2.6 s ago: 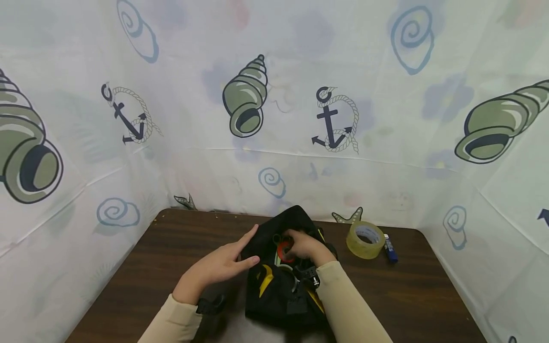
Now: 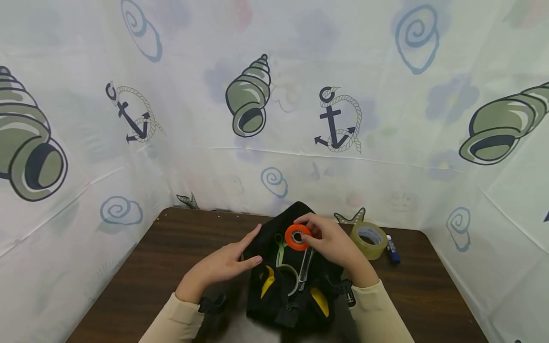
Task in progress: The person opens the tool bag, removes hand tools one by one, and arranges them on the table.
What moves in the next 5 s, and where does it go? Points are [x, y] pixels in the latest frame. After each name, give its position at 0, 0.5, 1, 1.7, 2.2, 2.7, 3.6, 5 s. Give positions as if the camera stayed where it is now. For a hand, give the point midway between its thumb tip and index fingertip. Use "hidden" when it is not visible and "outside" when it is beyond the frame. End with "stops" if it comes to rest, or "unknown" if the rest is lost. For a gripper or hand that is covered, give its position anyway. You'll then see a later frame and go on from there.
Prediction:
orange tape roll: [298, 237] [309, 239] [337, 233] [400, 240] [418, 254] [413, 254] [410, 252] [408, 252]
right hand: [290, 232] [303, 231] [336, 230] [401, 240] [418, 255] [414, 256] [415, 257] [412, 247]

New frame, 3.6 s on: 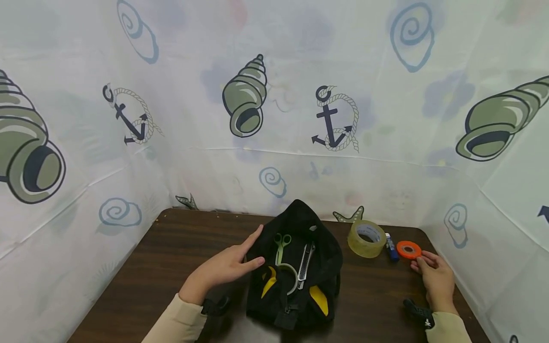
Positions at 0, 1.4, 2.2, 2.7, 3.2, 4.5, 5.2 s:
right hand: [413, 254] [411, 244] [393, 230] [367, 227] [326, 226] [273, 233] [268, 257]

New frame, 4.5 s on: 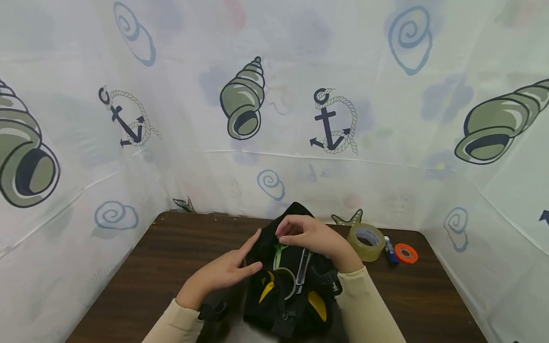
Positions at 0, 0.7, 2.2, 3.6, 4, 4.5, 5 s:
white tape roll with yellow core: [284, 283] [283, 282] [280, 268] [297, 242] [317, 240] [357, 250] [370, 275]
right hand: [271, 237] [265, 262] [274, 256] [300, 234] [323, 237] [365, 255] [377, 274]

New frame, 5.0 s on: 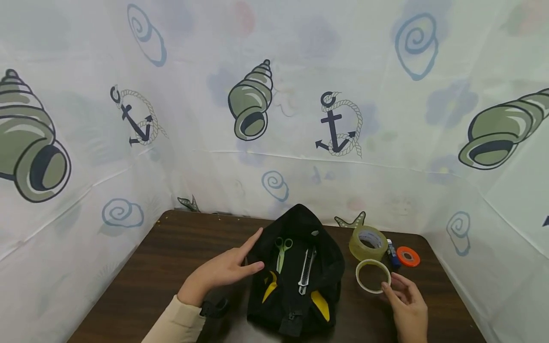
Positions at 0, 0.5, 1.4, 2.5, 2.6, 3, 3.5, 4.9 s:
right hand: [380, 276] [378, 280] [377, 281] [381, 278] [380, 275] [360, 253] [332, 235] [282, 244]

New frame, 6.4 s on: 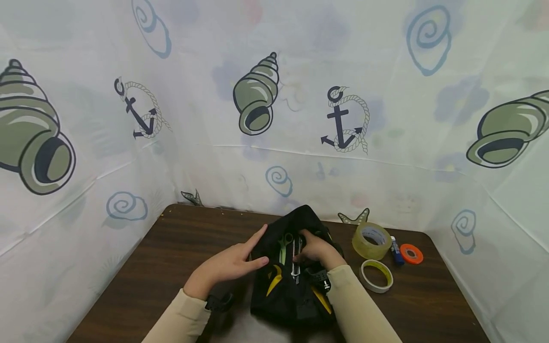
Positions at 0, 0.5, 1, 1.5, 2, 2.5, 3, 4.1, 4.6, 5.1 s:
silver and black utility knife: [297, 259] [296, 258] [298, 256] [298, 254] [297, 242] [304, 238] [310, 244] [347, 252] [375, 261] [406, 283]
right hand: [289, 243] [288, 246] [289, 247] [290, 247] [287, 240] [294, 229] [302, 218] [339, 225] [366, 236] [400, 263]

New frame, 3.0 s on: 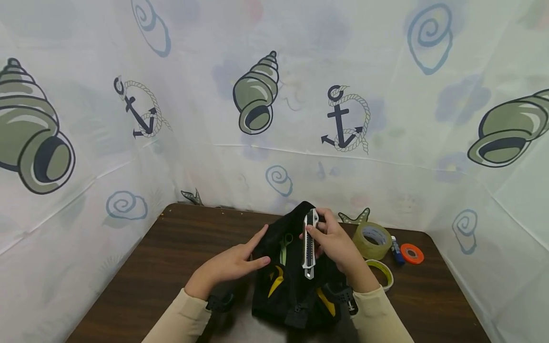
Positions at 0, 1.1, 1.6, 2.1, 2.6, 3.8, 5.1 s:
silver and black utility knife: [310, 244] [347, 252] [375, 261] [406, 283] [411, 294] [405, 291] [407, 286]
right hand: [302, 217] [339, 225] [366, 236] [401, 263] [400, 276] [397, 278] [397, 264]

